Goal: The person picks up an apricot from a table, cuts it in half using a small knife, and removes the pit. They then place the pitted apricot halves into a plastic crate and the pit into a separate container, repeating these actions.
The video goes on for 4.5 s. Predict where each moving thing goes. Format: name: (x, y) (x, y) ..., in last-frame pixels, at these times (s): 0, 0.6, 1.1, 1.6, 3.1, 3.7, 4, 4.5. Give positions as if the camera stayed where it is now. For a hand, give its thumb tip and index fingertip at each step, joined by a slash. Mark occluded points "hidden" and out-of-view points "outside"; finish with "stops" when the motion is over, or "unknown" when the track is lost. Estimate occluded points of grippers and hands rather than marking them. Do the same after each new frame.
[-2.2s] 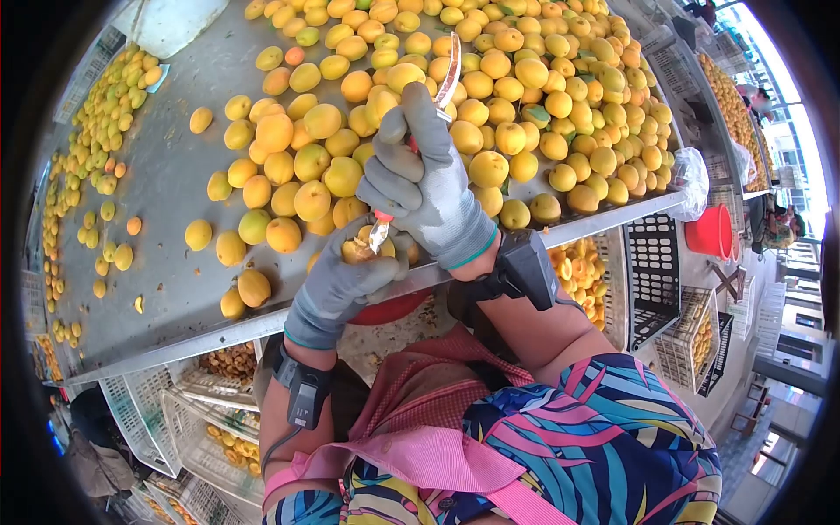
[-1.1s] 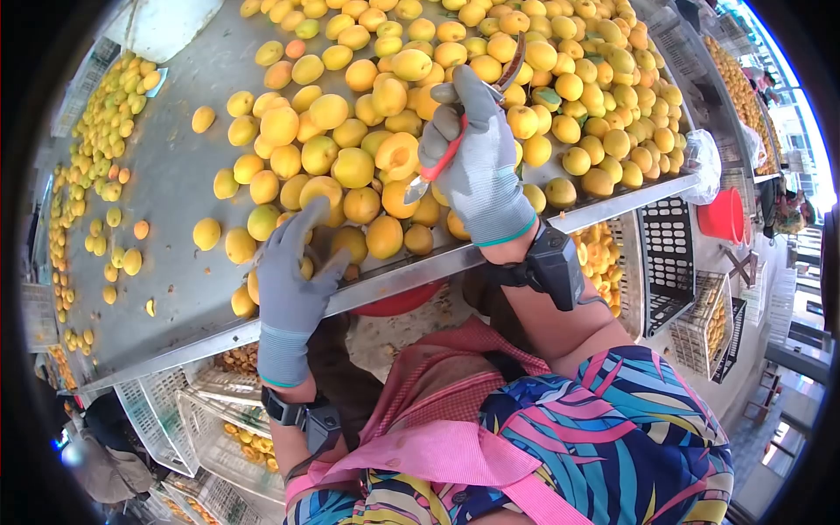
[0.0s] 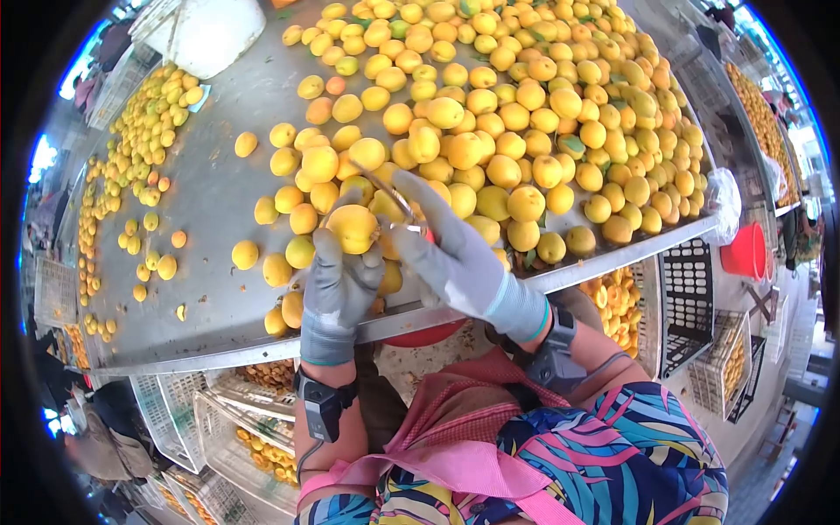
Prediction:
red-handled curved knife: (415, 226) (422, 214) (419, 222) (403, 224) (439, 215) (434, 217) (421, 227) (404, 218)
yellow apricot: (352, 228) (376, 232) (349, 224) (353, 229) (384, 234) (386, 241) (333, 223) (372, 232)
left hand: (308, 237)/(356, 205) (358, 238)/(386, 200) (301, 228)/(351, 191) (314, 233)/(371, 204) (400, 253)/(375, 197) (414, 256)/(364, 208) (328, 233)/(318, 201) (339, 242)/(374, 205)
right hand: (398, 240)/(407, 179) (398, 224)/(389, 203) (394, 238)/(391, 199) (398, 235)/(390, 197) (421, 224)/(404, 194) (418, 219)/(408, 184) (401, 237)/(388, 218) (402, 228)/(393, 191)

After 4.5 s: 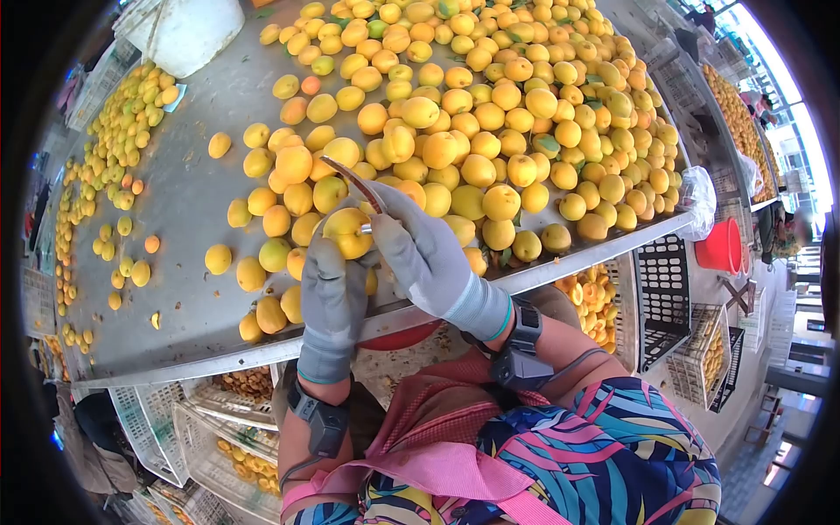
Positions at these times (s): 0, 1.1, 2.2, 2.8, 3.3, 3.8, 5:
red-handled curved knife: (381, 217) (370, 232) (368, 248) (359, 252) (360, 254) (361, 244) (359, 246)
yellow apricot: (348, 232) (342, 244) (332, 239) (327, 245) (334, 240) stops
left hand: (315, 242)/(349, 204) (335, 255)/(341, 220) (313, 252)/(335, 212) (325, 260)/(338, 221) (342, 260)/(327, 227) (340, 246)/(327, 213) (330, 241)/(339, 220)
right hand: (379, 227)/(369, 189) (354, 249)/(354, 200) (370, 272)/(354, 194) (361, 277)/(349, 199) (356, 276)/(354, 196) (362, 268)/(363, 205) (357, 271)/(359, 204)

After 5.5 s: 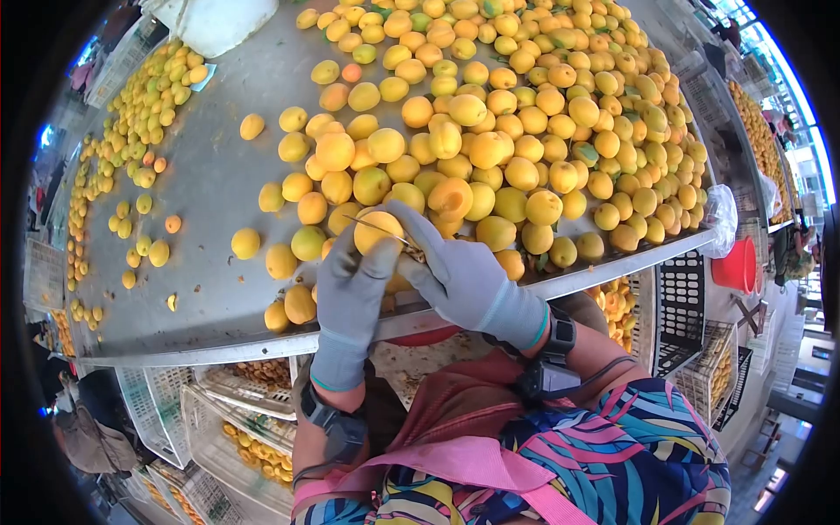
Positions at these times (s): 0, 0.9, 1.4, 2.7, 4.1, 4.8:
red-handled curved knife: (407, 244) (412, 243) (408, 250) (435, 282) (470, 236) (497, 255)
yellow apricot: (378, 234) (382, 229) (376, 232) (405, 270) (412, 279) (419, 273)
left hand: (383, 242)/(387, 219) (391, 241)/(381, 211) (397, 244)/(371, 206) (439, 287)/(439, 250) (444, 294)/(428, 256) (456, 293)/(434, 256)
right hand: (406, 270)/(405, 200) (409, 269)/(410, 197) (406, 276)/(406, 198) (409, 309)/(385, 249) (416, 231)/(416, 196) (437, 254)/(444, 235)

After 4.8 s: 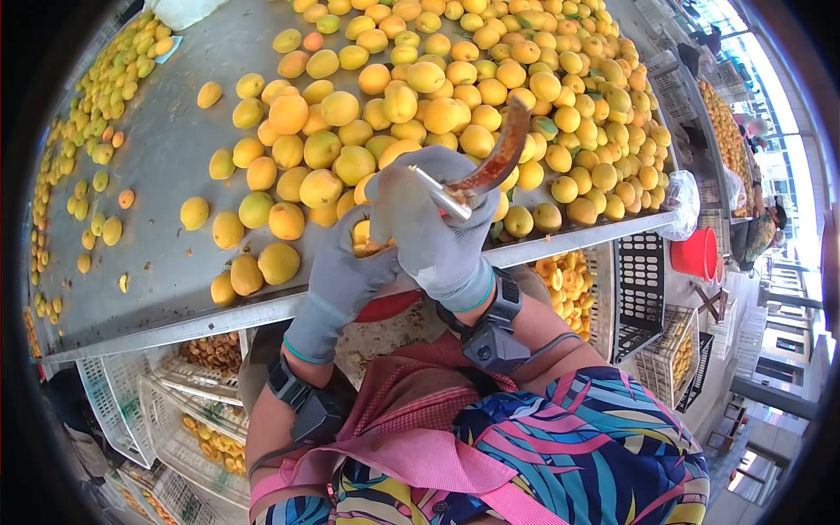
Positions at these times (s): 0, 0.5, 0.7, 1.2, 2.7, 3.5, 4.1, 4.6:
red-handled curved knife: (449, 199) (422, 153) (380, 172) (406, 142) (402, 168) (341, 203) (352, 207) (358, 189)
yellow apricot: (367, 238) (370, 237) (369, 244) (384, 257) hidden hidden hidden hidden
yellow-orange apricot: hidden hidden hidden hidden (292, 219) (308, 200) (320, 208) (326, 185)
left hand: (407, 258)/(384, 220) (407, 252)/(389, 218) (411, 258)/(398, 226) (424, 278)/(421, 227) (310, 234)/(277, 207) (322, 221)/(317, 171) (341, 225)/(327, 179) (300, 185)/(343, 172)
right hand: (383, 196)/(392, 179) (358, 159)/(357, 165) (317, 192)/(328, 195) (389, 147)/(385, 200) (396, 131)/(361, 145) (342, 228)/(333, 162) (353, 233)/(345, 183) (354, 213)/(353, 161)

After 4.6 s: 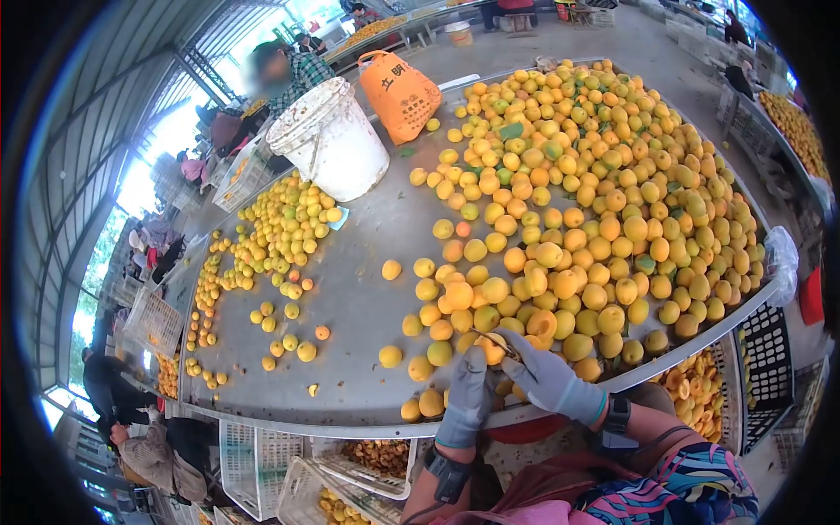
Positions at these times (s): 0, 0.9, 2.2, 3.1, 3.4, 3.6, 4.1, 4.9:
left hand: (474, 349)/(500, 337) (482, 352)/(498, 338) (487, 354)/(490, 337) (488, 355)/(488, 338) (496, 357)/(479, 331) (496, 357)/(480, 331) (497, 359)/(485, 344) (488, 368)/(485, 352)

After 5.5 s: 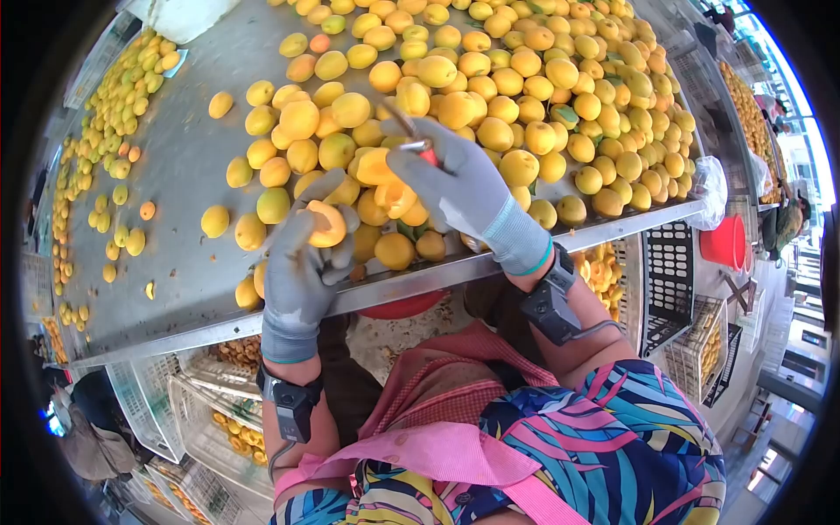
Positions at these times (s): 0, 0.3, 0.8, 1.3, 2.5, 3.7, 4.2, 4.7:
red-handled curved knife: (424, 151) (512, 131) (483, 148) (407, 144) (397, 187) (424, 155) (406, 164) (372, 196)
yellow-orange apricot: (323, 223) (381, 219) (397, 236) (391, 246) (370, 209) (336, 251) stops
yellow-orange apricot: hidden hidden (270, 278) (270, 278) (270, 278) (270, 278) (271, 277) (299, 218)
left hand: (299, 214)/(339, 184) (392, 229)/(381, 182) (425, 241)/(408, 207) (426, 245)/(412, 212) (386, 241)/(358, 161) (255, 278)/(240, 249) (288, 292)/(267, 254) (252, 230)/(286, 184)
right hand: (394, 162)/(393, 138) (492, 96)/(455, 93) (446, 134)/(424, 132) (363, 161)/(354, 149) (370, 225)/(380, 192) (397, 159)/(400, 161) (389, 165)/(377, 160) (368, 217)/(359, 163)

